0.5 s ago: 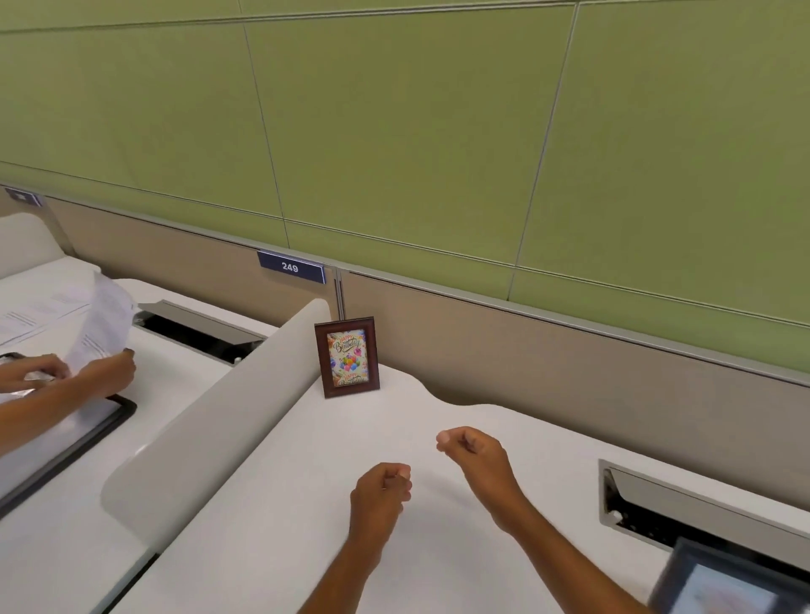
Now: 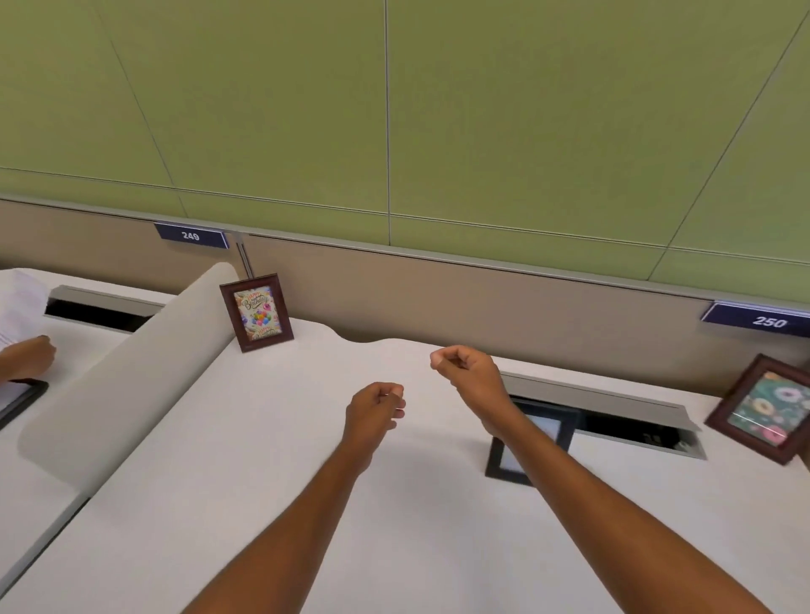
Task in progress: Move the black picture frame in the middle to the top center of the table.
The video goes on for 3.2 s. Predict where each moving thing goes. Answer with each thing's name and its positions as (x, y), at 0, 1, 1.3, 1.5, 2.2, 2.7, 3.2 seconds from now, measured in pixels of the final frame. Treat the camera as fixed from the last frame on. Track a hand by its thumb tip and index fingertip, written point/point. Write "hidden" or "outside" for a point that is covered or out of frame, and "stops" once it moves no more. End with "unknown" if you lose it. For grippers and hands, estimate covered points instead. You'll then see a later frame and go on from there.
black picture frame with flower pot print: (533, 443) (533, 443) (532, 444) (531, 444) (485, 422) (440, 375) (444, 355)
left hand: (401, 389)/(405, 394) (497, 427)/(495, 416) (495, 428)/(499, 425) (493, 428)/(497, 426) (444, 406)/(448, 405) (405, 365)/(409, 363) (413, 347)/(419, 345)
right hand: (439, 359)/(437, 362) (598, 409)/(568, 431) (590, 405)/(555, 421) (584, 402)/(554, 417) (532, 375)/(499, 392) (482, 327)/(452, 352) (482, 311)/(457, 332)

